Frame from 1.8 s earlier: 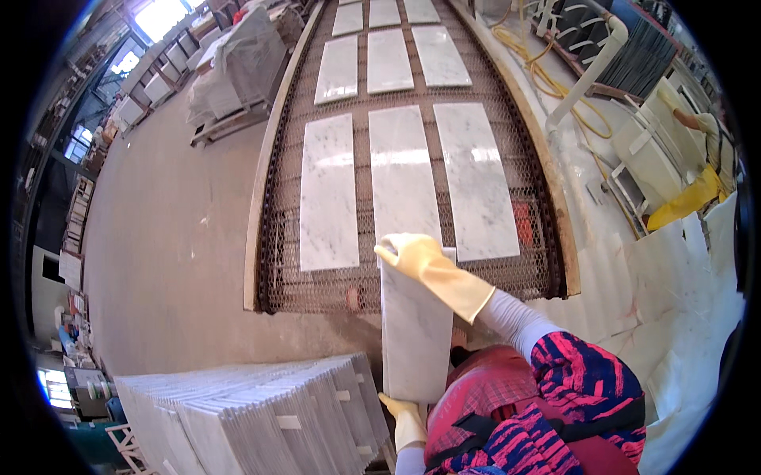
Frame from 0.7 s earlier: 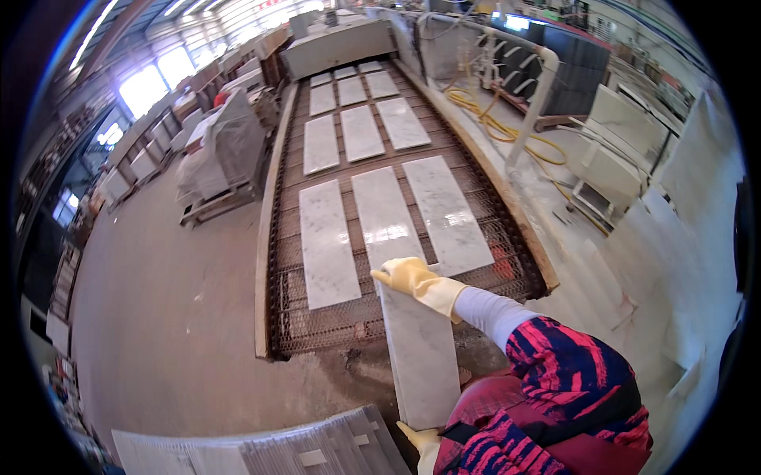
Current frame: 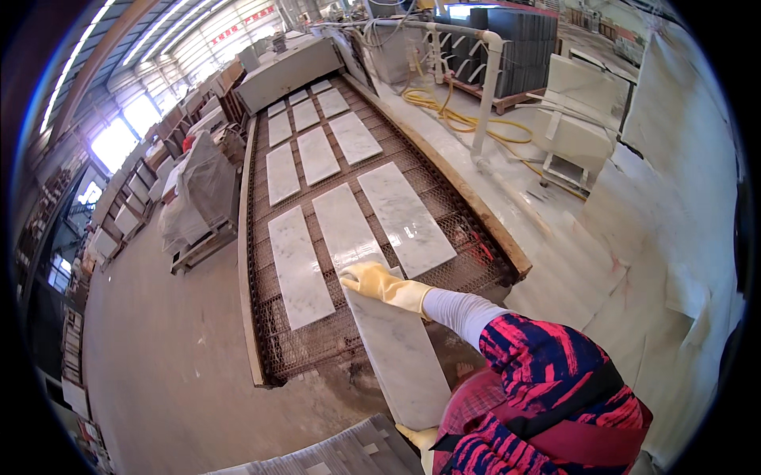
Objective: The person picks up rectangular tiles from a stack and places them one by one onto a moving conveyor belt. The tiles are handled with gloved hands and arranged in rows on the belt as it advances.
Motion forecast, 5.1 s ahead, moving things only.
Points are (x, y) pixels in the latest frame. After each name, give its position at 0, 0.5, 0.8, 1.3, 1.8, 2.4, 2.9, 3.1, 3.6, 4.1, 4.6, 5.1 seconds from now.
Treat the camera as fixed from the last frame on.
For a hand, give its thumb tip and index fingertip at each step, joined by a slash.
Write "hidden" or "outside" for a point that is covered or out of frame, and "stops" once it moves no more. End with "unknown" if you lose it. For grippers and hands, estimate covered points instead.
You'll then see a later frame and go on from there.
white marble tile: (398, 354) (396, 350) (396, 349) (398, 349) (407, 352) (415, 364) (415, 366) (419, 369) (417, 373) (425, 369) (410, 377) (401, 383)
right hand: (345, 279)/(346, 269) (434, 301)/(430, 296) (447, 331)/(451, 330) (415, 373)/(413, 371) (425, 375)/(421, 371) (432, 382)/(428, 380) (444, 413)/(441, 413) (448, 414)/(447, 414) (457, 416)/(454, 414) (470, 406)/(466, 405) (426, 392)/(422, 393) (417, 404)/(416, 401)

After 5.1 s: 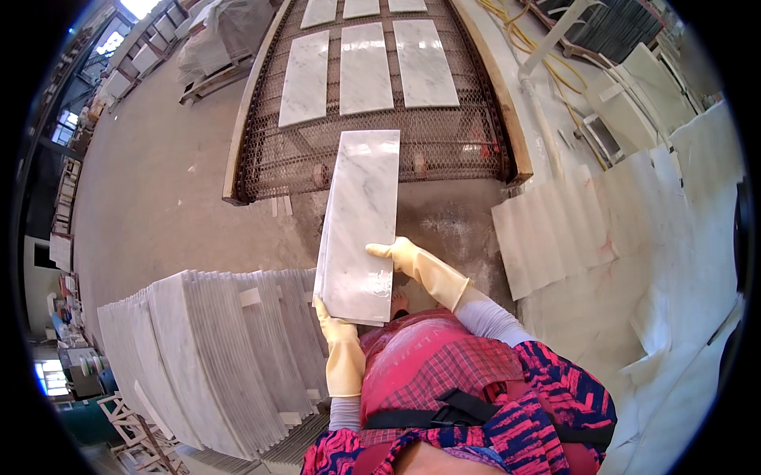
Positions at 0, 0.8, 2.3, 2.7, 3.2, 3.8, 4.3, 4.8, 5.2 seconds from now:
white marble tile: (361, 223) (376, 221) (396, 213) (390, 213) (385, 213) (390, 209) stops
left hand: (317, 301)/(328, 289) (371, 306)/(357, 296) (348, 285)/(363, 279) (344, 287)/(356, 280) (346, 290)/(357, 284) (342, 287)/(356, 279) (339, 284)/(355, 274) stops
right hand: (368, 249)/(368, 248) (395, 265)/(397, 276) (417, 254)/(415, 259) (414, 254)/(414, 255) (407, 255)/(408, 255) (412, 250)/(411, 251) stops

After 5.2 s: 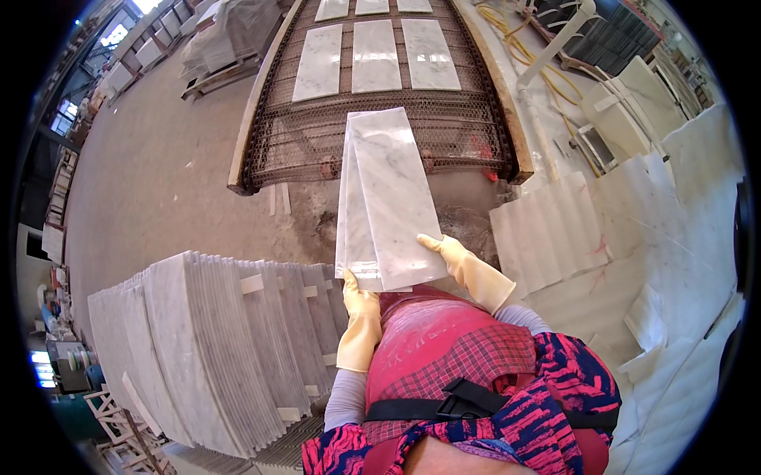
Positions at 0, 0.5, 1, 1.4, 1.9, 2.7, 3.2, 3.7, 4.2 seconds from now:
white marble tile: (397, 197) (395, 194) (419, 182) (417, 179) (426, 180) (453, 182) (451, 179) (450, 175) (448, 173)
white marble tile: (360, 217) (356, 217) (367, 212) (369, 208) (371, 201) (378, 192) (376, 193) (382, 189) (384, 184)
left hand: (342, 272)/(356, 265) (340, 268)/(351, 261) (331, 267)/(343, 264) (340, 265)/(353, 258) (345, 276)/(373, 270) (346, 283)/(364, 278) (344, 279)/(361, 276) (350, 272)/(363, 268) (352, 250)/(365, 243)
right hand: (419, 236)/(419, 237) (416, 234)/(416, 237) (452, 213)/(447, 217) (452, 209)/(447, 213) (457, 217)/(450, 217) (476, 216)/(468, 222) (477, 210)/(469, 214) stops

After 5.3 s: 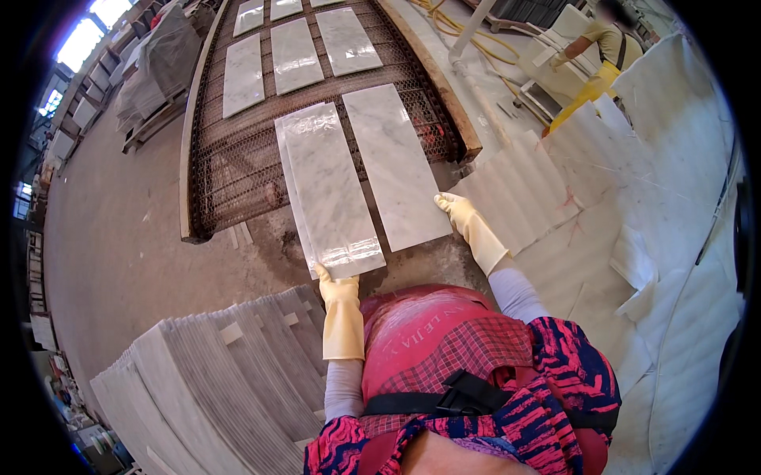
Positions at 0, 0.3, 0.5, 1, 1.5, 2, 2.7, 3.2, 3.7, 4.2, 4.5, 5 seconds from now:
white marble tile: (396, 164) (395, 164) (394, 164) (393, 159) (392, 158) (392, 153) (392, 152) (392, 151) (385, 150) (377, 138) stops
white marble tile: (332, 191) (331, 190) (331, 189) (332, 190) (337, 204) (337, 210) (335, 207) (334, 205) (337, 206) (339, 214) (338, 220) (330, 242)
white marble tile: hidden hidden hidden hidden (279, 164) (273, 171) (284, 156) (288, 151) (272, 168) (272, 148) stops
left hand: (314, 264)/(325, 254) (313, 262)/(324, 253) (313, 261)/(324, 252) (310, 263)/(324, 255) (312, 280)/(325, 269) (311, 288)/(324, 275) (310, 287)/(325, 275) (308, 281)/(321, 270) (315, 285)/(326, 271) (322, 300)/(338, 283) (331, 311)/(339, 292) (317, 324)/(312, 314)
right hand: (434, 195)/(429, 196) (434, 197)/(429, 198) (434, 195)/(428, 198) (436, 194)/(431, 195) (435, 192)/(430, 193) (435, 189)/(429, 191) (427, 184)/(426, 194) (425, 181)/(427, 191) (433, 189)/(434, 195) (365, 234)/(359, 247) (363, 225)/(351, 232) (355, 234)/(348, 242)

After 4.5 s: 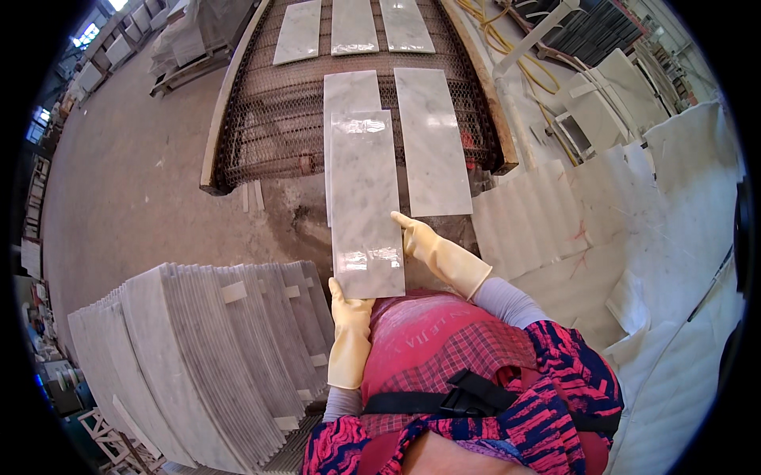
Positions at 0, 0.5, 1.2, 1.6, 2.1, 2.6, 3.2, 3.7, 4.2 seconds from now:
white marble tile: (366, 202) (355, 221) (353, 220) (352, 217) (353, 219) (343, 215) (344, 229) (348, 242) (331, 270)
white marble tile: (351, 97) (351, 97) (351, 97) (351, 97) (346, 112) (353, 111) (353, 118) (354, 125) (358, 130)
left hand: (335, 291)/(348, 274) (323, 300)/(318, 289) (320, 295)/(334, 281) (319, 293)/(335, 281) (320, 291)/(335, 278) (296, 286)/(310, 271) (294, 307)/(312, 288) (306, 325)/(321, 305) (302, 354)/(309, 334)
right hand: (392, 212)/(379, 216) (383, 219)/(372, 225) (368, 217)/(360, 231) (368, 216)/(361, 229) (386, 195)/(369, 202) (395, 192)/(367, 206) (396, 190)/(372, 197) (394, 186)/(373, 192) (387, 186)/(367, 194)

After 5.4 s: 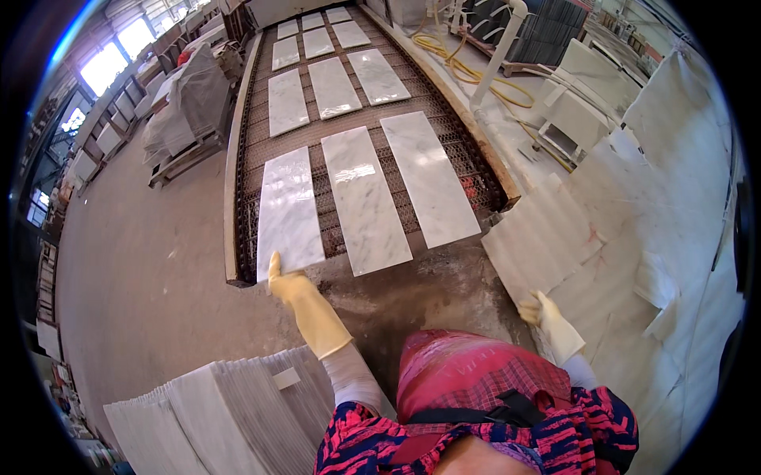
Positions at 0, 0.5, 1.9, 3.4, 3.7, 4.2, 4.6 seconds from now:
left hand: (271, 253)/(278, 247) (286, 275)/(291, 270) (320, 346)/(335, 335) (400, 459)/(407, 448) outside outside outside
right hand: (538, 291)/(529, 291) (522, 295)/(517, 299) (497, 302)/(493, 301) (476, 355)/(476, 350) (443, 408)/(441, 401) (437, 430)/(438, 421) (428, 452)/(428, 443)

